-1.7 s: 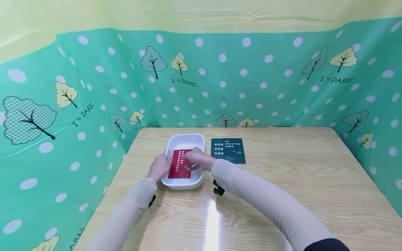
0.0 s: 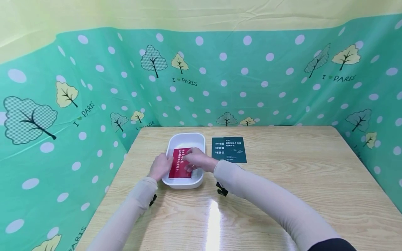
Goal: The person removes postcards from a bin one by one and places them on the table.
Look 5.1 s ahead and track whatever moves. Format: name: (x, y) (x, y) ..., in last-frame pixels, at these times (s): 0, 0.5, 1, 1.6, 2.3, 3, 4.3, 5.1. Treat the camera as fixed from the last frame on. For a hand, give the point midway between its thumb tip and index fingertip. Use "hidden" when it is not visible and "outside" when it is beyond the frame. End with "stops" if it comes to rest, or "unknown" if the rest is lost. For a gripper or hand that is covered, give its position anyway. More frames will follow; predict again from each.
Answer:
red postcard with small white text: (181, 163) (180, 164) (179, 163) (178, 162) (178, 164) (180, 159) (187, 157) (194, 154)
right hand: (181, 158) (183, 157) (183, 158) (182, 161) (182, 164) (186, 159) (194, 157) (202, 153)

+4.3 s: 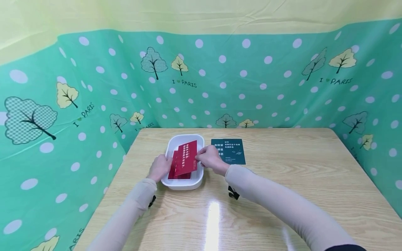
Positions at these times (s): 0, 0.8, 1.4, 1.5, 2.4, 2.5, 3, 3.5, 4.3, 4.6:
red postcard with small white text: (186, 158) (194, 155) (204, 150) (207, 150) (230, 147) (232, 147) (239, 147) (243, 149) stops
right hand: (194, 158) (202, 154) (213, 149) (215, 149) (239, 147) (241, 148) (249, 147) (253, 149) stops

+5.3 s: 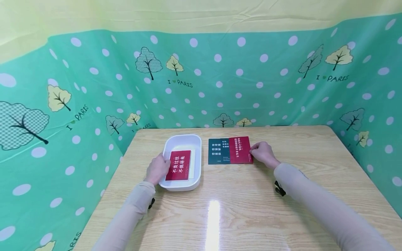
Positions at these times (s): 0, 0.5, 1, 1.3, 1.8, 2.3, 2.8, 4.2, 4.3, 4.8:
right hand: (250, 151) (250, 152) (249, 152) (250, 151) (250, 152) (250, 152) (250, 149) (210, 132) (206, 132) (188, 140)

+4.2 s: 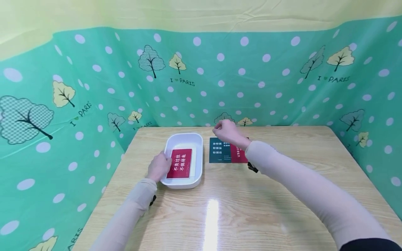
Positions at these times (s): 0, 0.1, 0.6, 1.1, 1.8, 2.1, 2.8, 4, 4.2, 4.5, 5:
right hand: (212, 130) (208, 131) (190, 138) (183, 151) (180, 155) (181, 154) (182, 152) (180, 158) (182, 158) (185, 157) (190, 155)

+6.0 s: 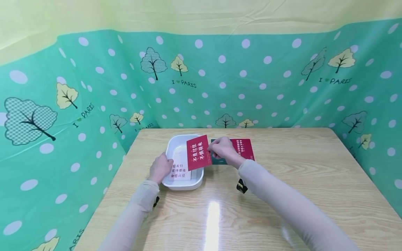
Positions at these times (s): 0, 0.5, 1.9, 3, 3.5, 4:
red postcard with large white text: (199, 153) (211, 150) (250, 152) (255, 151) stops
right hand: (206, 149) (219, 147) (259, 149) (264, 148) stops

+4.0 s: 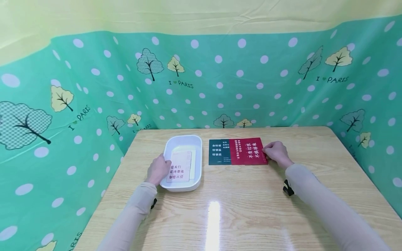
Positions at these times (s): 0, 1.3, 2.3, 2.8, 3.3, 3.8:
right hand: (263, 151) (264, 150) (283, 174) (289, 182) (262, 174) (218, 152)

